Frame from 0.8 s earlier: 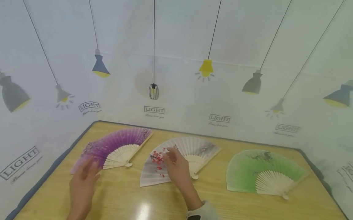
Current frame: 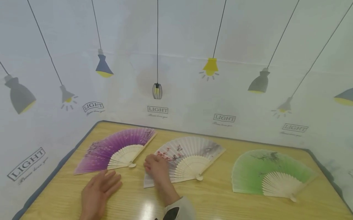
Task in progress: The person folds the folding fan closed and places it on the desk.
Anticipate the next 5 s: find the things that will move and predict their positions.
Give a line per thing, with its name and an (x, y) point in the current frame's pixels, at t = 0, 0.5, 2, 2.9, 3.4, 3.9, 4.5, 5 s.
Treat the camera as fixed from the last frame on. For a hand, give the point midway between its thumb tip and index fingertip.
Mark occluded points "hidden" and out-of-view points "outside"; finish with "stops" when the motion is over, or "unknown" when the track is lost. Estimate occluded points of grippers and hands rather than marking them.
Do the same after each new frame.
purple folding fan: (120, 146) (120, 146) (125, 144) (167, 138) (181, 137) (182, 140) (180, 144) (179, 146)
left hand: (110, 168) (111, 168) (115, 168) (149, 149) (160, 151) stops
right hand: (150, 154) (148, 150) (145, 149) (183, 151) (200, 151) (201, 152) (196, 153) (193, 153)

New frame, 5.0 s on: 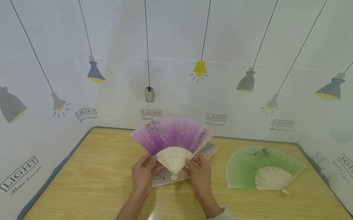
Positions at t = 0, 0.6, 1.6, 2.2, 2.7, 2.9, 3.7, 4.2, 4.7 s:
purple folding fan: (173, 145) (172, 149) (171, 154) (170, 157) (171, 158) (171, 158) stops
left hand: (158, 152) (159, 152) (163, 154) (165, 155) (168, 156) (168, 157) (167, 156) (168, 157) (167, 155)
right hand: (188, 153) (185, 153) (179, 156) (177, 157) stops

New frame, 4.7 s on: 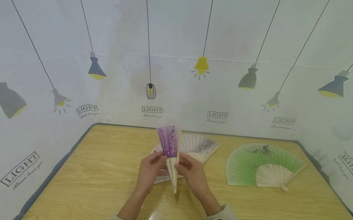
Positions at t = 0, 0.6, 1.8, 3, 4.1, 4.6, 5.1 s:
purple folding fan: (172, 158) (170, 158) (169, 159) (167, 158) (128, 161) (125, 163) (121, 163)
left hand: (168, 152) (167, 153) (170, 154) (166, 153) (128, 155) (125, 158) (121, 158)
right hand: (176, 156) (175, 156) (172, 158) (172, 155) (130, 167) (125, 170) (125, 165)

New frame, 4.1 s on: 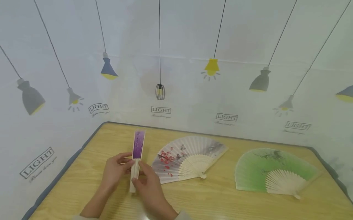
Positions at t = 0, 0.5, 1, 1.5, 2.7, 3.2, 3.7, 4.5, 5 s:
purple folding fan: (137, 160) (133, 162) (129, 162) (125, 160) (124, 156) stops
left hand: (136, 154) (133, 156) (129, 157) (121, 155) (118, 149) (152, 153) (180, 169) (180, 172) (181, 172)
right hand: (138, 166) (133, 169) (133, 164) (134, 158) (144, 157) (198, 157) (217, 160) (214, 159) (210, 159)

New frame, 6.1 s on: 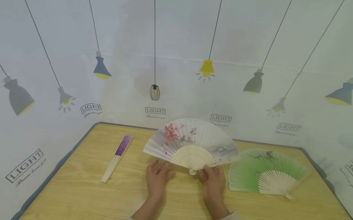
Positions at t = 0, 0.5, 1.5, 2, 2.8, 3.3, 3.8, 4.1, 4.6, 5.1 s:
white folding fan with red blossoms: (191, 145) (190, 145) (190, 146) (189, 147) (186, 150) (185, 152) (184, 154) (183, 156) (182, 157) (181, 159)
left hand: (164, 159) (168, 157) (168, 157) stops
right hand: (206, 160) (205, 161) (204, 163) (202, 162) (197, 160) (196, 161) (193, 161) (191, 162) stops

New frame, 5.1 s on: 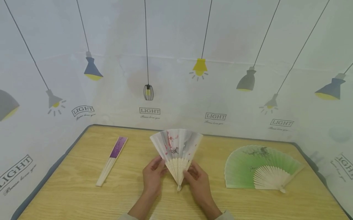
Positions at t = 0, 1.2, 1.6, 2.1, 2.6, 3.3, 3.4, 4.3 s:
white folding fan with red blossoms: (177, 158) (177, 161) (176, 162) (176, 163) (175, 164) (175, 165) stops
left hand: (166, 155) (168, 156) (168, 156) (169, 156) (169, 156) (171, 157) (172, 157) (174, 159)
right hand: (185, 162) (182, 164) (181, 165) (180, 165) (179, 166) (179, 166) (178, 167) (176, 169)

